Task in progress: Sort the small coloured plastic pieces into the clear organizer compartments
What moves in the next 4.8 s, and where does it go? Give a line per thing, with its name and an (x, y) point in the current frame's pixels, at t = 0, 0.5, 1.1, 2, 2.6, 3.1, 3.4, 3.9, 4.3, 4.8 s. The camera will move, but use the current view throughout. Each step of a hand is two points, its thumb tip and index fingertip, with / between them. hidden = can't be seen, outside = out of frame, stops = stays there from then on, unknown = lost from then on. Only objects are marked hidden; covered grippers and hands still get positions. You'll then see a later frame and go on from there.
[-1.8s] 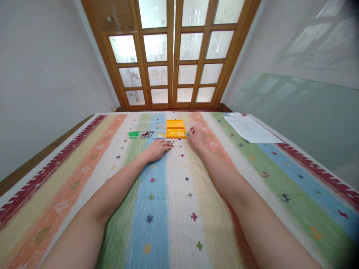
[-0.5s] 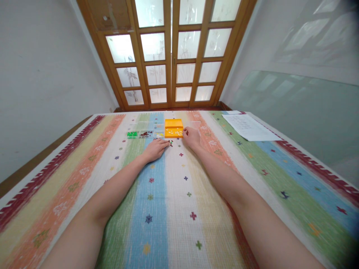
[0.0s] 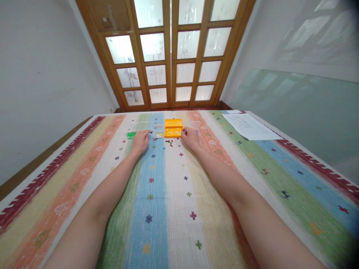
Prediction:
left hand: (147, 136)/(151, 131) (156, 141)/(158, 139) (158, 143)/(159, 141) (163, 147)/(168, 143) (162, 146)/(163, 147) (147, 136)/(148, 135) (133, 133)/(133, 132) (132, 133)/(133, 131) (146, 136)/(149, 136) (157, 143)/(159, 143)
right hand: (184, 132)/(182, 133) (183, 133)/(181, 133) (182, 133)/(181, 134) (174, 139)/(172, 139) (174, 139)/(173, 140) (174, 139)/(173, 140) (174, 139)/(173, 140) (174, 139)/(172, 140) (169, 147)/(166, 147) (171, 143)/(170, 144)

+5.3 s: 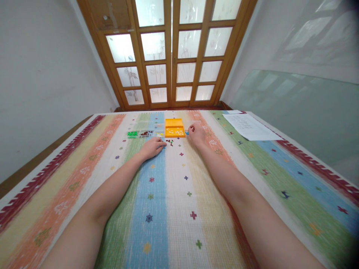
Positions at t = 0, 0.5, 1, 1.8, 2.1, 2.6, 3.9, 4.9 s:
left hand: (163, 147)/(167, 146) (161, 146)/(163, 147) (158, 143)/(160, 144) (164, 131)/(165, 131) (164, 129)/(167, 128) (164, 138)/(167, 138) (172, 144)/(174, 143) (168, 141)/(169, 141)
right hand: (191, 129)/(190, 130) (190, 130)/(188, 131) (180, 135)/(178, 135) (171, 142)/(170, 142) (171, 142)/(170, 143) (177, 136)/(175, 136) stops

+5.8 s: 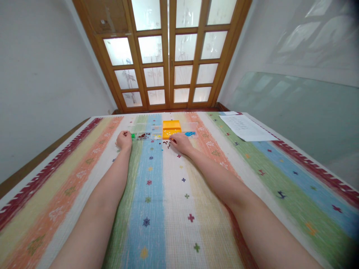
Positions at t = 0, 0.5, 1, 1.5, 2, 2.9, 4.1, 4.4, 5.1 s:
small dark red plastic piece: hidden hidden hidden (161, 143) (160, 142) (148, 133) hidden hidden hidden
small blue plastic piece: hidden (162, 147) (162, 147) (182, 130) (190, 129) hidden hidden hidden hidden
left hand: (128, 133)/(129, 133) (128, 133)/(127, 133) (132, 132)/(134, 131) (157, 140)/(159, 140) (159, 144)/(161, 144) (148, 135)/(149, 134) (164, 144)/(166, 143) (162, 144)/(164, 143) (161, 142)/(162, 143)
right hand: (171, 140)/(170, 141) (164, 149)/(162, 150) (164, 151)/(163, 151) (182, 132)/(181, 132) (191, 130)/(190, 130) (180, 134)/(179, 135) (172, 143)/(171, 144) stops

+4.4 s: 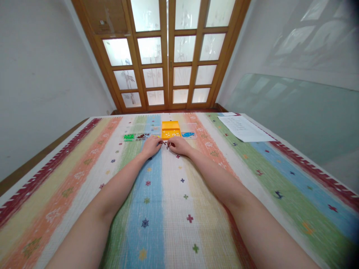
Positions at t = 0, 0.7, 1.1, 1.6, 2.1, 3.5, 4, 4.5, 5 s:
small dark red plastic piece: (162, 143) (160, 141) (148, 133) hidden hidden hidden hidden hidden hidden
left hand: (161, 144)/(163, 144) (160, 143)/(161, 144) (148, 135)/(149, 135) (161, 140)/(162, 140) (165, 142)/(166, 142) (162, 141)/(162, 141) (165, 142)/(165, 142) (165, 142)/(165, 142) (147, 135)/(147, 135)

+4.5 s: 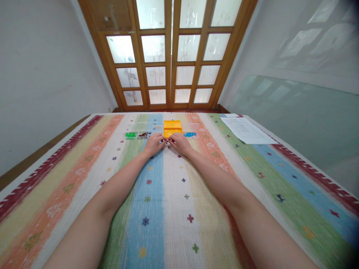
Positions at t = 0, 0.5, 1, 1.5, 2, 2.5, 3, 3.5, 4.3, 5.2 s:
left hand: (166, 141)/(167, 142) (149, 133)/(149, 134) (144, 132)/(145, 134) (159, 138)/(160, 139) (166, 143)/(167, 142) (160, 137)/(160, 137) (147, 133)/(147, 133) (162, 142)/(165, 140) (166, 142)/(166, 143) (166, 143)/(167, 142)

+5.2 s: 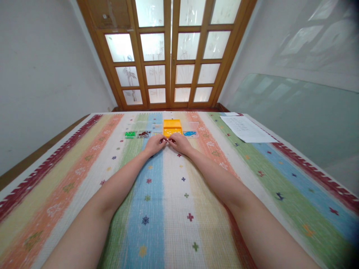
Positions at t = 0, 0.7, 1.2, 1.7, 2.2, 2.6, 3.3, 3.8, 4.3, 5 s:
small dark red plastic piece: (165, 140) (156, 134) (149, 132) hidden hidden hidden hidden hidden hidden hidden
left hand: (166, 142)/(167, 141) (155, 135)/(156, 135) (148, 133)/(149, 134) (165, 144)/(167, 143) (161, 140)/(162, 140) (149, 133)/(149, 133) (158, 137)/(160, 137) (166, 145)/(171, 144) (167, 144)/(171, 143) (168, 147)/(173, 143)

